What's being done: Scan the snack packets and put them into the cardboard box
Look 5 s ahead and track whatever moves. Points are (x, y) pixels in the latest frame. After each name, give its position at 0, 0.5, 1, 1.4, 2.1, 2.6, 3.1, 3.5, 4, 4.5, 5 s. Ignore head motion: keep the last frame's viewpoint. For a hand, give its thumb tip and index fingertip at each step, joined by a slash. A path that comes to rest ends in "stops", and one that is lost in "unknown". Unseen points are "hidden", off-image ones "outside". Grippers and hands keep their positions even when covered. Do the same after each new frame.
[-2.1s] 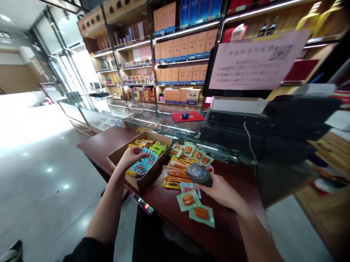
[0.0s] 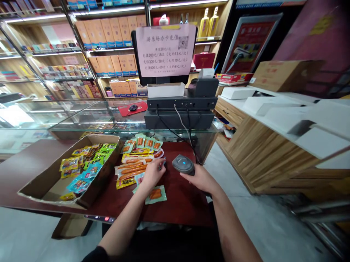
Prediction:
gray handheld barcode scanner: (183, 164) (180, 167) (178, 167) (152, 164) (131, 165) (169, 164) (183, 163) (181, 157) (173, 163) (173, 164) (171, 170)
blue snack packet: (164, 162) (158, 161) (155, 160) (101, 161) (89, 171) (94, 169) stops
blue snack packet: (140, 178) (140, 178) (140, 178) (140, 178) (140, 178) (140, 178) (140, 178) (140, 178) (140, 178) (140, 201) (132, 202)
curved red sausage packet: (159, 154) (159, 154) (159, 154) (159, 154) (159, 154) (159, 154) (159, 154) (159, 153) (158, 170) stops
green sausage snack packet: (142, 189) (142, 189) (142, 189) (142, 189) (142, 189) (142, 189) (142, 189) (142, 189) (142, 189) (127, 212) hidden
green sausage snack packet: (156, 194) (156, 194) (156, 194) (156, 194) (156, 194) (156, 194) (156, 194) (156, 194) (156, 194) (156, 194) (154, 208)
left hand: (163, 166)/(167, 161) (157, 160)/(155, 160) (153, 160)/(151, 159) (93, 160)/(93, 158) (80, 170)/(77, 166) (151, 170)/(152, 163) (162, 159)/(161, 150) (164, 152)/(158, 143) (159, 162)/(161, 155) (136, 224)/(143, 202) (152, 223)/(159, 208)
right hand: (182, 173)/(181, 168) (177, 176)/(176, 167) (175, 176)/(173, 167) (150, 173)/(150, 167) (130, 174)/(129, 164) (167, 174)/(166, 163) (182, 171)/(181, 163) (180, 165)/(178, 157) (172, 170)/(172, 163) (172, 172)/(172, 163) (170, 178)/(169, 171)

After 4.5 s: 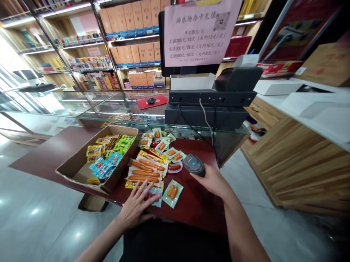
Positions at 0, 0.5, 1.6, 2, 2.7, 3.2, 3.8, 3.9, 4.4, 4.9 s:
gray handheld barcode scanner: (194, 165) (192, 171) (186, 173) (189, 171) (178, 171) (145, 160) (172, 153) (179, 147) (188, 131) (174, 136)
blue snack packet: (155, 195) (148, 195) (142, 191) stops
green sausage snack packet: (173, 193) (171, 206) (171, 156) (171, 156) (146, 151) (118, 141) (119, 143) (119, 143) hidden hidden
green sausage snack packet: hidden hidden hidden hidden hidden hidden (158, 146) (159, 145) (170, 150) (153, 135)
left hand: (152, 218)/(160, 198) (169, 221)/(177, 208) (170, 156)/(164, 153) (170, 156)/(167, 154) (143, 151)/(143, 149) (120, 142)/(113, 141) (148, 143)/(148, 141) (160, 149)/(160, 147) (171, 156)/(171, 152) (152, 134)/(147, 136)
right hand: (192, 173)/(192, 164) (190, 180)/(189, 172) (184, 182)/(182, 171) (186, 180)/(185, 171) (176, 179)/(176, 170) (144, 169)/(145, 161) (170, 162)/(170, 153) (176, 156)/(177, 149) (187, 141)/(185, 136) (174, 145)/(173, 139)

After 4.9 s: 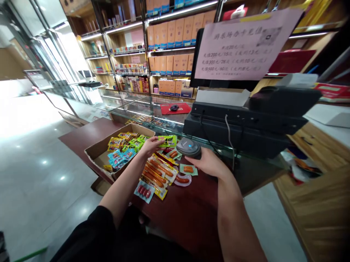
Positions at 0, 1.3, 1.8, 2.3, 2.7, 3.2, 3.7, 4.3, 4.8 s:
gray handheld barcode scanner: (189, 148) (180, 150) (183, 150) (196, 146) (199, 146) (190, 151) (186, 153) (186, 153) (181, 154)
green sausage snack packet: (167, 141) (131, 137) (135, 138) (141, 141) hidden hidden hidden hidden hidden
green sausage snack packet: hidden hidden hidden (164, 142) (164, 143) (165, 149) (164, 146) (155, 142) (129, 137)
left hand: (167, 140)/(162, 141) (137, 137)/(131, 138) (138, 139)/(135, 138) (166, 149)/(161, 144) (162, 150)/(161, 145) (166, 147)/(164, 145) (164, 147)/(162, 144) (155, 142)/(153, 142) (133, 140)/(128, 138)
right hand: (186, 156)/(186, 150) (178, 158)/(179, 154) (180, 157)/(181, 153) (192, 154)/(194, 146) (196, 155)/(197, 147) (189, 161)/(187, 152) (185, 164)/(183, 158) (184, 164)/(183, 156) (178, 165)/(178, 157)

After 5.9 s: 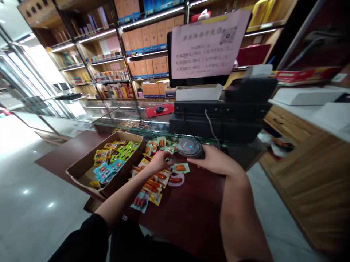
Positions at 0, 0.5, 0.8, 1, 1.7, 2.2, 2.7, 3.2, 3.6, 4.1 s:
gray handheld barcode scanner: (190, 148) (196, 148) (192, 144) (182, 146) (171, 150) (157, 159) (156, 158) (183, 141) (193, 138) (179, 144)
green sausage snack packet: (180, 168) (186, 166) (169, 145) (161, 141) (150, 145) (120, 145) (119, 147) (127, 148) hidden hidden
green sausage snack packet: hidden hidden hidden hidden hidden hidden hidden (154, 146) (163, 147) (161, 145)
left hand: (173, 164)/(173, 158) (185, 172)/(185, 166) (176, 150)/(171, 147) (163, 143)/(161, 141) (151, 147)/(147, 145) (123, 144)/(120, 143) (119, 150)/(117, 147) (156, 150)/(155, 147) (167, 160)/(167, 153) (163, 145)/(162, 143)
right hand: (189, 159)/(189, 154) (196, 160)/(193, 152) (190, 155)/(189, 150) (179, 156)/(178, 149) (169, 160)/(169, 152) (154, 169)/(154, 160) (153, 169)/(154, 160) (179, 151)/(181, 148) (189, 149)/(191, 148) (176, 154)/(179, 152)

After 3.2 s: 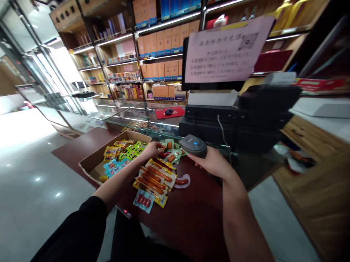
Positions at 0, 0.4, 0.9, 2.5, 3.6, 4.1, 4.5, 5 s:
gray handheld barcode scanner: (194, 146) (204, 143) (189, 147) (153, 165) (197, 164) (192, 172) (178, 171) (172, 177)
green sausage snack packet: (162, 148) (171, 150) (169, 147) (127, 147) (136, 149) hidden hidden hidden
green sausage snack packet: hidden hidden hidden hidden (179, 153) (176, 154) (165, 154) (161, 158)
left hand: (163, 152)/(163, 149) (174, 163)/(175, 156) (172, 148)/(170, 145) (131, 150)/(126, 149) (173, 165)/(180, 154) (173, 154)/(172, 152) (164, 156)/(163, 152) (161, 162)/(159, 158)
right hand: (189, 155)/(191, 153) (199, 153)/(201, 153) (186, 158)/(188, 156) (149, 174)/(152, 167) (192, 174)/(195, 175) (186, 181)/(188, 181) (172, 183)/(176, 183) (165, 189)/(170, 188)

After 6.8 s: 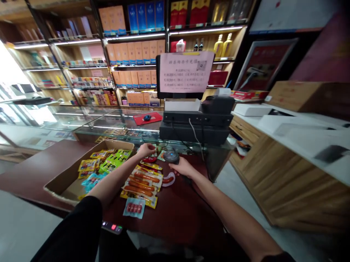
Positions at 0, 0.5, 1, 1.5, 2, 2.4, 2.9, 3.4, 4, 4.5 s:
gray handheld barcode scanner: (172, 156) (185, 160) (178, 160) (164, 167) (155, 166) (136, 167) (156, 160) (181, 164) (178, 163) (173, 165)
green sausage snack packet: (153, 149) (165, 153) (161, 155) (148, 158) (132, 155) (106, 156) (109, 157) hidden hidden hidden
green sausage snack packet: hidden hidden hidden hidden hidden (139, 154) (139, 154) (144, 152) (154, 151) (158, 156)
left hand: (156, 152)/(155, 150) (167, 160)/(165, 155) (161, 155)/(158, 154) (145, 158)/(146, 157) (129, 154)/(129, 153) (109, 159)/(107, 158) (136, 152)/(136, 148) (152, 157)/(149, 153) (152, 151)/(151, 153) (156, 154)/(155, 154)
right hand: (168, 166)/(171, 167) (182, 168)/(185, 169) (175, 168)/(177, 169) (160, 177)/(162, 177) (150, 176)/(151, 171) (133, 177)/(135, 169) (152, 168)/(153, 162) (177, 172)/(180, 172) (175, 172)/(175, 168) (172, 175)/(169, 170)

